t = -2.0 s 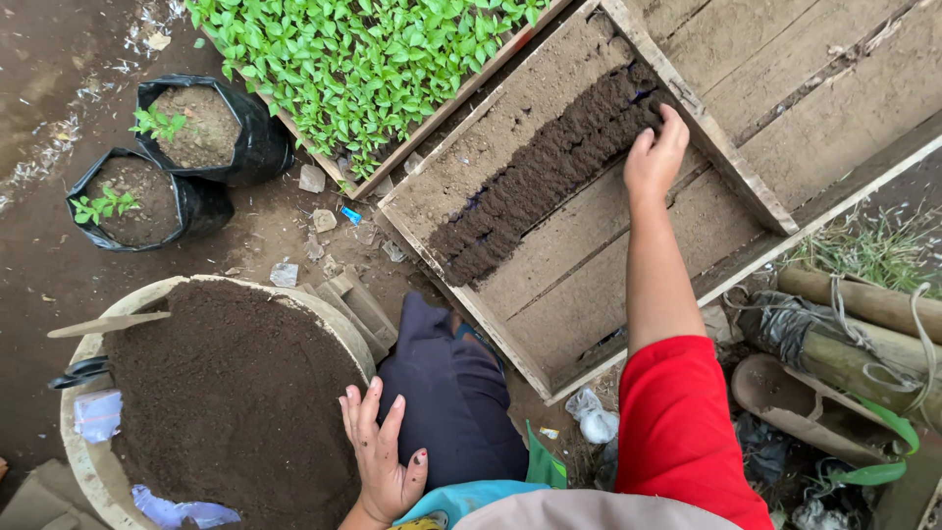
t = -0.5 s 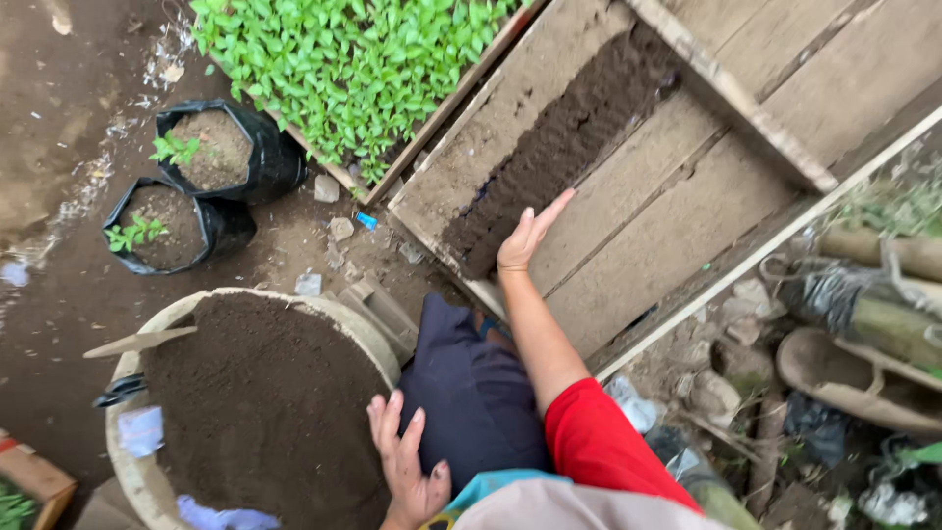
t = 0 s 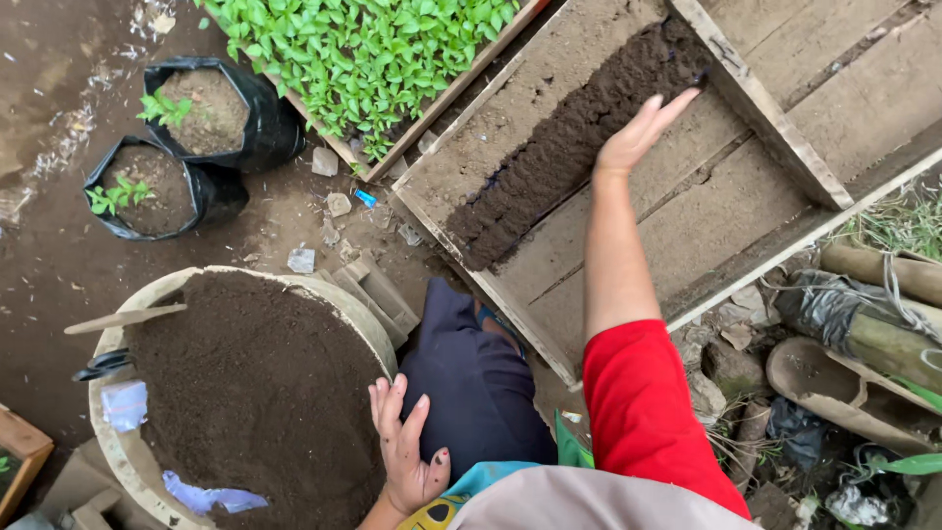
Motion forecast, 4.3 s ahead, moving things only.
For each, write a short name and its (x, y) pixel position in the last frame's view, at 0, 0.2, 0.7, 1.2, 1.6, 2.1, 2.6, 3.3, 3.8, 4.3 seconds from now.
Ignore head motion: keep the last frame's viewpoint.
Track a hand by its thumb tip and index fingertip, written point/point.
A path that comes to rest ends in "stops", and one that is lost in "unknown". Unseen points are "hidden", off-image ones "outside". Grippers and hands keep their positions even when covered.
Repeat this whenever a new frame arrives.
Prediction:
small plastic seedling bag: hidden hidden hidden hidden (294, 516) (264, 525) outside outside (217, 511) (216, 526)
left hand: (442, 451)/(426, 400) (440, 434)/(425, 382) (403, 519)/(396, 494) outside outside (264, 522)/(265, 518) outside outside/(243, 529) (197, 517)/(205, 510) outside/(195, 515)
right hand: (661, 103)/(696, 92) (666, 102)/(695, 88) (494, 245)/(500, 233) outside (307, 507)/(295, 509) (274, 527)/(260, 519) outside outside/(285, 528) (327, 401)/(328, 360) (230, 340)/(228, 307)

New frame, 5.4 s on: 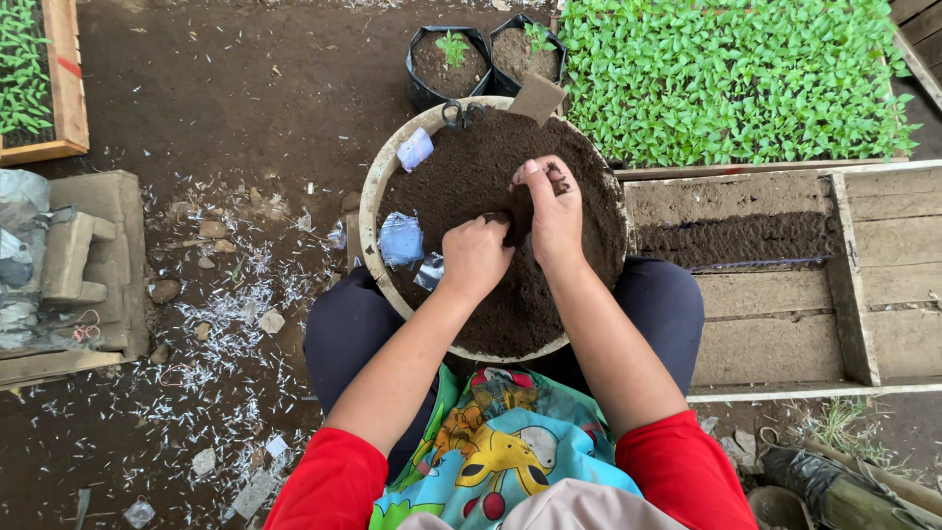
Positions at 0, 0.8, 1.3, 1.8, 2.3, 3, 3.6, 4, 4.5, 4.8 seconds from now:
small plastic seedling bag: (500, 227) (497, 234) (504, 233) (714, 244) (657, 279) hidden hidden hidden hidden hidden
small plastic seedling bag: (430, 271) (430, 271) (433, 270) (436, 269) (422, 277) (472, 249) (491, 269) (487, 275) (499, 269) (498, 269)
left hand: (505, 234)/(502, 241) (501, 228)/(507, 220) (492, 229)/(500, 227) (434, 269)/(428, 242) (420, 274)/(414, 274) (468, 254)/(451, 233) (462, 254)/(478, 230) (480, 261)/(490, 260) (490, 268)/(488, 266) (490, 271)/(488, 270)
right hand: (528, 162)/(522, 178) (564, 163)/(541, 173) (490, 258)/(496, 206) (698, 252)/(718, 228) (656, 289)/(659, 282) (683, 234)/(692, 207) (505, 264)/(505, 264) (503, 270)/(501, 272) (508, 278)/(504, 267) (511, 278)/(510, 265)

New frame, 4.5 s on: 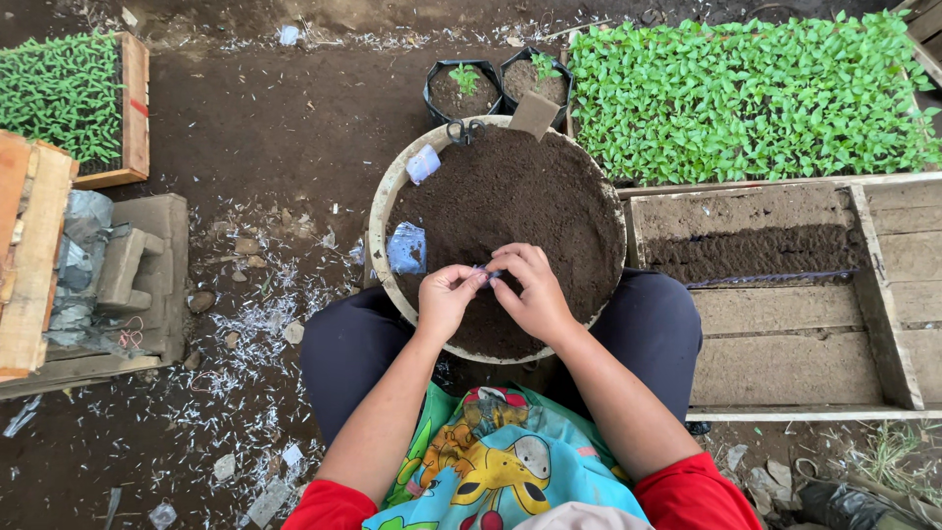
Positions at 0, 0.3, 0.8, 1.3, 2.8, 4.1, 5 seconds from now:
small plastic seedling bag: (489, 274) (488, 274) (495, 284) (496, 247) (491, 229) (520, 237) (667, 289)
left hand: (485, 276)/(483, 274) (483, 278)/(482, 277) (504, 289)/(491, 264) (480, 243)/(476, 251) (495, 230)/(501, 223) (494, 239)/(506, 227) (461, 233)/(471, 212)
right hand: (493, 280)/(489, 269) (498, 282)/(497, 269) (500, 305)/(499, 295) (575, 295)/(607, 275) (533, 199)/(544, 180) (504, 249)/(513, 215) (659, 299)/(660, 304)

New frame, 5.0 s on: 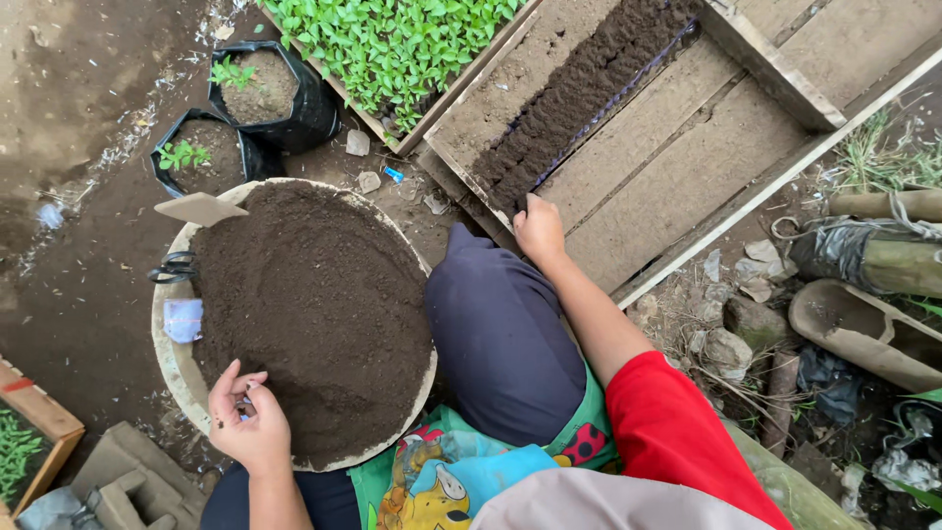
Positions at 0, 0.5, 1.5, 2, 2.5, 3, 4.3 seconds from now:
small plastic seedling bag: hidden hidden (297, 386) (290, 376) (276, 381) (264, 389) (218, 382)
left hand: (248, 386)/(235, 364) (198, 395)/(180, 369) (230, 402)/(225, 382) (285, 369)/(284, 366) (267, 388)/(294, 393) (273, 383)/(275, 386) (201, 393)/(210, 387)
right hand: (526, 214)/(530, 218) (466, 202)/(450, 169) (304, 379)/(293, 374) (288, 378)/(276, 365) (268, 374)/(287, 378) (263, 401)/(240, 401) (287, 354)/(236, 345)

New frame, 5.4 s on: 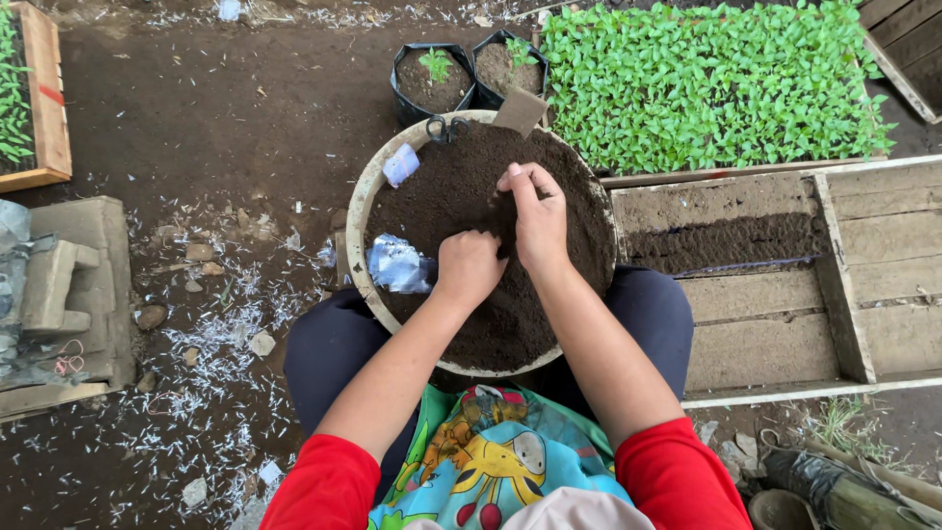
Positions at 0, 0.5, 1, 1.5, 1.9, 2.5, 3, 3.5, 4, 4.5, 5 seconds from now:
small plastic seedling bag: (495, 247) (505, 243) (495, 244) (502, 247) (674, 260) (652, 284) hidden hidden hidden hidden hidden
small plastic seedling bag: hidden hidden hidden hidden hidden hidden hidden (428, 278) (487, 255) (498, 260) (496, 265)
left hand: (493, 250)/(488, 260) (506, 240)/(504, 237) (500, 246)/(503, 240) (496, 246)/(504, 233) (471, 232)/(480, 208) (453, 233)/(461, 212) (429, 206)/(451, 188) (392, 211)/(406, 190) (499, 266)/(496, 237) (487, 263)/(487, 262) (488, 269)/(487, 262)
right hand: (514, 166)/(504, 188) (515, 226)/(518, 209) (560, 181)/(535, 188) (497, 268)/(501, 223) (655, 264)/(675, 240) (654, 290)/(650, 296) (671, 241)/(678, 210) (450, 314)/(441, 291) (495, 266)/(493, 251) (501, 270)/(507, 252) (501, 273)/(498, 264)

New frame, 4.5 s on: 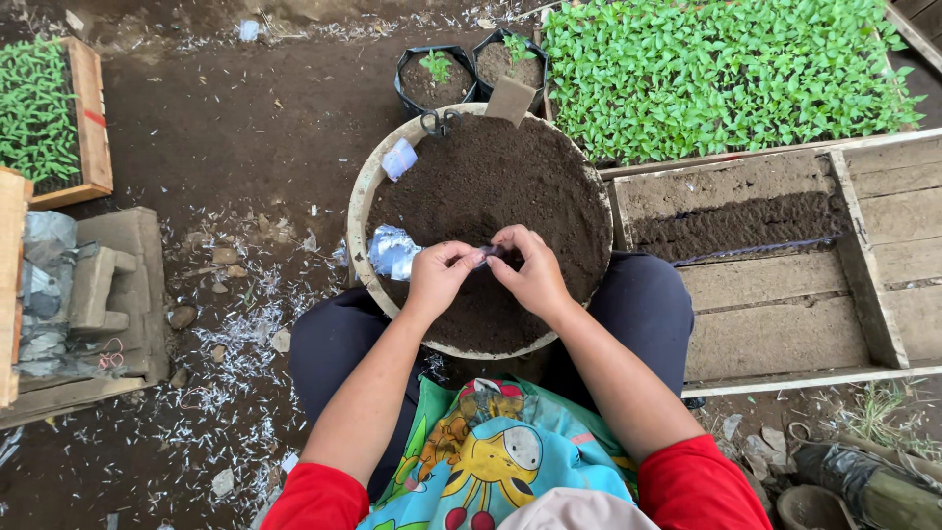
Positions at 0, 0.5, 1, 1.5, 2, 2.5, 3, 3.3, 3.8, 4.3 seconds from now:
small plastic seedling bag: (489, 252) (486, 256) (475, 257) (452, 225) (474, 236) (487, 243) (481, 233) (478, 229) (468, 229) (481, 230)
left hand: (479, 255)/(478, 254) (481, 261)/(479, 254) (487, 260)/(473, 241) (437, 226)/(436, 229) (461, 223)/(469, 219) (476, 239)/(471, 245) (476, 232)/(484, 220) (473, 229)/(479, 216) (470, 229)/(474, 220) (482, 236)/(484, 221)
right hand: (491, 260)/(496, 243) (490, 263)/(487, 254) (484, 278)/(482, 269) (532, 282)/(560, 253) (551, 186)/(522, 185) (502, 154)/(483, 158) (518, 184)/(522, 169) (500, 238)/(503, 221) (492, 168)/(490, 177) (476, 253)/(477, 204)

